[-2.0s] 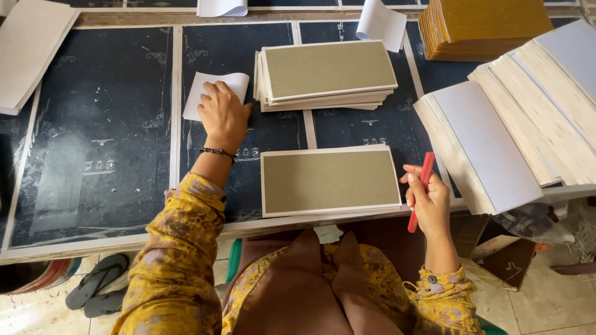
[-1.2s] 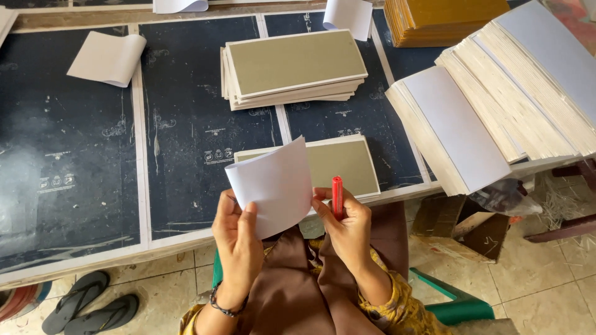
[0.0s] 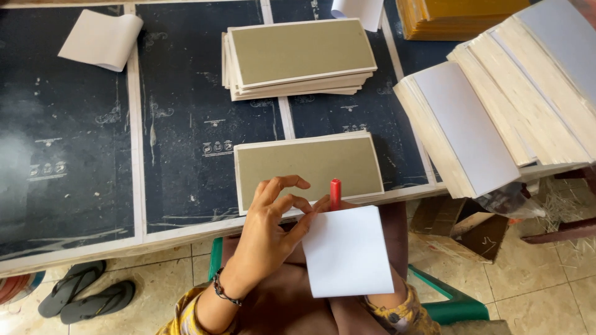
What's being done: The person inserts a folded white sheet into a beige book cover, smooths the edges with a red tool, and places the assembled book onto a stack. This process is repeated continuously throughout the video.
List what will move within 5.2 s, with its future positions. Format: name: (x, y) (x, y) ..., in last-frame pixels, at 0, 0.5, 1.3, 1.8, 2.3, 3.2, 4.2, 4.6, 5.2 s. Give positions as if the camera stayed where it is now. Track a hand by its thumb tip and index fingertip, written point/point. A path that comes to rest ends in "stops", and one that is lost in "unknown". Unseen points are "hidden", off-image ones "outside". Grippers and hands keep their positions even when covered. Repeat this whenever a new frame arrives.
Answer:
red smoothing tool: (335, 195) (373, 199) (405, 191) (400, 189) (397, 188) (370, 174) (296, 188) (278, 173) (390, 167)
folded white sheet: (346, 251) (305, 198) (317, 176) (304, 178) (304, 175) stops
left hand: (311, 213)/(310, 213) (251, 192)/(247, 194) (242, 194)/(239, 195) (240, 197)/(238, 197) (351, 212)/(348, 178) (258, 202)/(246, 158) (258, 205)/(239, 157) (263, 210)/(243, 157) (283, 99)/(276, 66)
right hand: (351, 221)/(353, 202) (356, 196)/(359, 195) (387, 187)/(393, 185) (379, 187)/(384, 188) (378, 187)/(379, 176) (370, 188)/(376, 171) (311, 205)/(295, 174) (284, 194)/(282, 170) (390, 155)/(394, 139)

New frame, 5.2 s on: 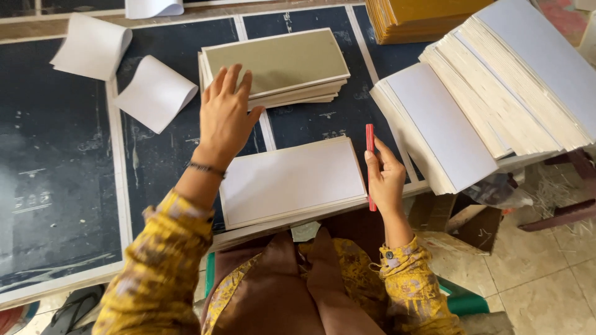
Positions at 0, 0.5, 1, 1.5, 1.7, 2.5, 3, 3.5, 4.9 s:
red smoothing tool: (371, 166) (370, 165) (369, 165) (371, 164) (378, 165) (373, 173) (384, 177) (387, 177) (322, 192)
folded white sheet: (154, 8) (154, 8) (154, 8) (154, 8) (154, 8) (154, 8) (154, 8) outside (338, 241)
beige book cover: (277, 63) (276, 69) (277, 71) (286, 48) (270, 25) (295, 179) stops
left hand: (260, 108)/(250, 78) (250, 105)/(245, 90) (250, 109)/(251, 89) (224, 67)/(240, 56) (196, 42)/(216, 28) (249, 226)/(227, 177) (185, 44)/(190, 58) (180, 2)/(167, 10) (291, 232)/(284, 221)
right hand: (369, 154)/(372, 138) (368, 153)/(372, 138) (366, 153)/(370, 139) (368, 152)/(372, 136) (377, 150)/(376, 139) (359, 175)/(362, 176) (372, 162)/(368, 171) (373, 164)/(369, 175) (311, 212)/(315, 212)

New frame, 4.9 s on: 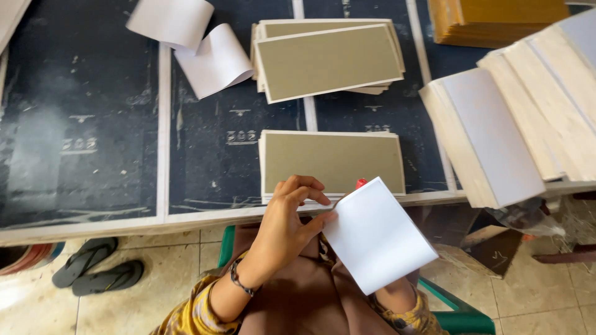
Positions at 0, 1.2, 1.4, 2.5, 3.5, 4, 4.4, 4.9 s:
red smoothing tool: (361, 184) (429, 196) (425, 195) (414, 183) (355, 172) (315, 132) (291, 159) (351, 160)
folded white sheet: (377, 234) (341, 165) (331, 169) (328, 165) (334, 169) stops
left hand: (331, 218)/(325, 206) (265, 177)/(263, 178) (265, 180)/(262, 179) (361, 199)/(366, 179) (282, 189)/(271, 144) (283, 192)/(268, 146) (274, 180)/(273, 145) (285, 196)/(276, 146)
right hand: (347, 202)/(352, 202) (411, 188)/(415, 189) (405, 188)/(410, 187) (400, 188)/(400, 176) (363, 194)/(356, 158) (324, 150)/(316, 129) (302, 188)/(291, 155) (357, 181)/(358, 146)

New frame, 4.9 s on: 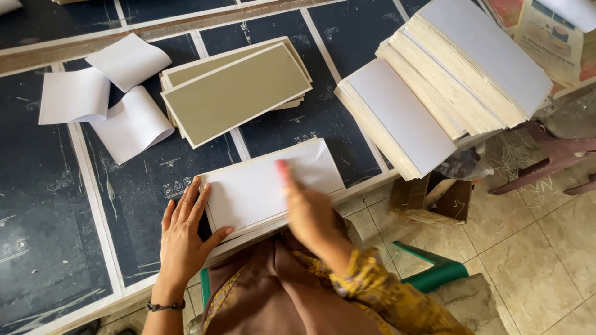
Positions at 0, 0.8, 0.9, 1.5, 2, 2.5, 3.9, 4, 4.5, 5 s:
red smoothing tool: (284, 174) (320, 165) (320, 149) (372, 165) (362, 165) (361, 168) (341, 159) (348, 164) (357, 168) (292, 192)
folded white sheet: (132, 126) (132, 126) (132, 126) (132, 126) (132, 126) (132, 126) (132, 126) (132, 126) (83, 103) (212, 181)
beige book cover: (237, 94) (237, 94) (237, 94) (240, 119) (215, 62) (227, 70) (225, 195) (228, 184) stops
left hand: (232, 228)/(208, 185) (228, 230)/(207, 185) (223, 218)/(207, 184) (203, 172)/(212, 150) (197, 126)/(204, 104) (214, 124)/(205, 104) (209, 201)/(186, 177) (177, 162)/(159, 143) (118, 129)/(105, 126) (213, 197)/(201, 186)
right hand: (297, 190)/(284, 161) (335, 178)/(328, 155) (336, 162)/(326, 139) (368, 145)/(356, 145) (354, 152)/(344, 149) (347, 160)/(344, 156) (326, 160)/(329, 154) (333, 159)/(333, 152) (343, 159)/(340, 155) (269, 195)/(270, 192)

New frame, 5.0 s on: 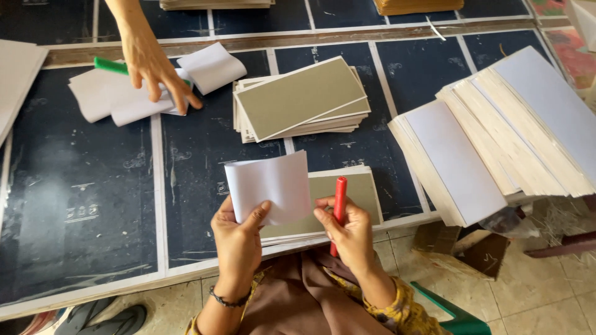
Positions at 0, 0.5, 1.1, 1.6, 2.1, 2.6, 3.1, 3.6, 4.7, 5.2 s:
red smoothing tool: (338, 214) (360, 186) (337, 203) (401, 215) (399, 214) (396, 213) (387, 206) (392, 195) (359, 169) (366, 209)
folded white sheet: (269, 189) (342, 223) (357, 245) (317, 202) (316, 202) (309, 205) (310, 200) (311, 206) stops
left hand: (267, 205)/(257, 192) (341, 254)/(326, 244) (316, 229)/(311, 227) (248, 221)/(247, 226) (251, 219)/(247, 222) (247, 221)/(246, 222) (287, 222)/(287, 213) (280, 227)/(261, 186) (266, 229)/(256, 190) (266, 230)/(256, 189)
right hand: (317, 213)/(317, 210) (343, 246)/(336, 216) (360, 219)/(363, 212) (381, 215)/(387, 211) (383, 215)/(387, 212) (376, 216)/(382, 216) (374, 217)/(374, 209) (390, 208)/(395, 193) (362, 184)/(363, 168) (364, 221)/(365, 200)

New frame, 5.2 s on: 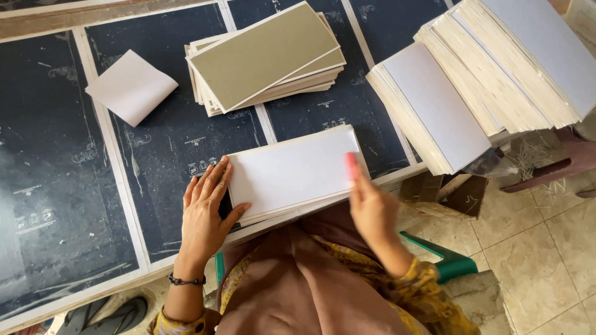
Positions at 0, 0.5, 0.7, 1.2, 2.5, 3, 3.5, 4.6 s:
red smoothing tool: (353, 168) (329, 132) (367, 150) (395, 149) (330, 167) (334, 154) (379, 180) (384, 188)
folded white sheet: (131, 87) (131, 87) (131, 87) (131, 87) (233, 167) (353, 199) (294, 170) (291, 177)
beige book cover: (264, 56) (264, 56) (264, 56) (297, 128) (291, 175) (291, 175) hidden hidden
left hand: (251, 205)/(232, 165) (242, 192)/(230, 167) (238, 135)/(228, 117) (217, 173)/(228, 156) (247, 181)/(229, 179) (303, 197)/(292, 183) (223, 191)/(224, 198) (227, 202)/(225, 201)
right hand: (352, 181)/(351, 159) (333, 148)/(329, 126) (363, 139)/(363, 125) (401, 130)/(388, 127) (310, 178)/(310, 168) (324, 183)/(339, 188) (360, 179)/(364, 177) (361, 189)/(368, 191)

